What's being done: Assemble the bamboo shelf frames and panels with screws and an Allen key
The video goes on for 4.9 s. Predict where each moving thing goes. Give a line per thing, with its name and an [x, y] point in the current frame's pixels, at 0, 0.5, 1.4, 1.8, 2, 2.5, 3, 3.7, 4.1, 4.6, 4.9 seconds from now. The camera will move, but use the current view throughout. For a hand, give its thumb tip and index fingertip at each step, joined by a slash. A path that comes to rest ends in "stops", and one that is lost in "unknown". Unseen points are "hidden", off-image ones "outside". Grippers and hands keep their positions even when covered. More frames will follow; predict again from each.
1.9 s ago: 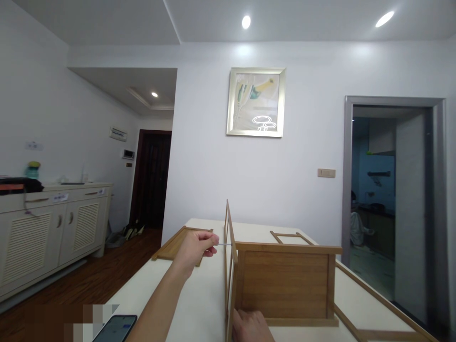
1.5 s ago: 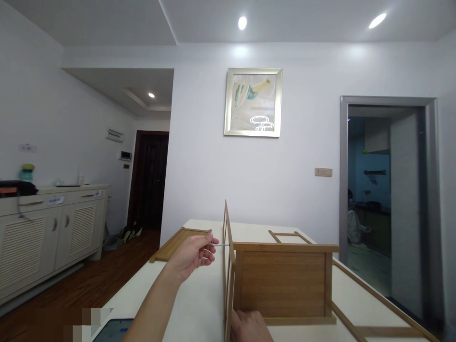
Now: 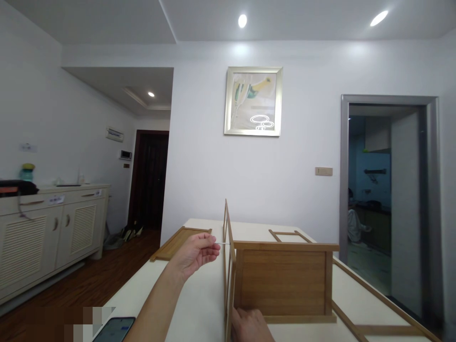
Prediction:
left hand: [218, 238]/[213, 240] [219, 241]/[213, 241] [219, 245]/[215, 240] [220, 248]/[217, 248] [220, 247]/[217, 248] [220, 247]/[218, 246] [218, 247]/[218, 247] [215, 246]/[218, 247] [215, 243]/[217, 247] [217, 244]/[217, 248] [213, 240]/[212, 245]

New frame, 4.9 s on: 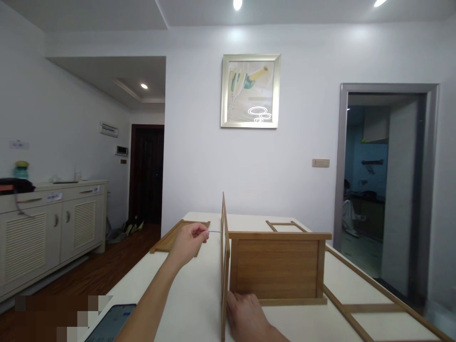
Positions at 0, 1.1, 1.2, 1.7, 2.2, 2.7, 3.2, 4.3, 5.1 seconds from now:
silver Allen key: [214, 232] outside outside outside hidden hidden hidden hidden hidden
bamboo shelf panel with attached side frame: [269, 266] [268, 269] [268, 269] [268, 269] [268, 269] [266, 268] [246, 261] stops
left hand: [209, 231]/[208, 236] outside outside outside outside [218, 338]/[221, 323] [197, 305]/[200, 303] [202, 293]/[205, 294] [202, 295]/[206, 297]
right hand: [234, 310]/[227, 305] [287, 325]/[278, 328] [288, 325]/[278, 327] [289, 326]/[279, 327] [293, 313]/[285, 317] [318, 287]/[323, 277] [307, 297]/[301, 282] [303, 300]/[302, 298] [304, 300]/[302, 296]

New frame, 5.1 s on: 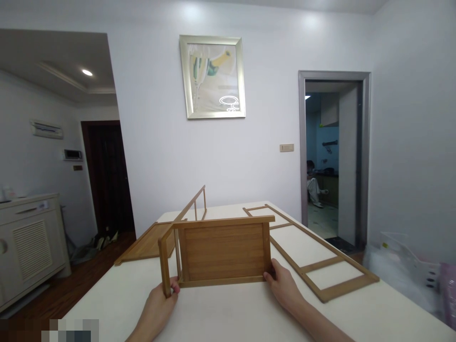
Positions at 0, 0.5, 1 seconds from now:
right hand: [268, 272]/[267, 269] [285, 261]/[279, 246] [315, 268]/[312, 267]

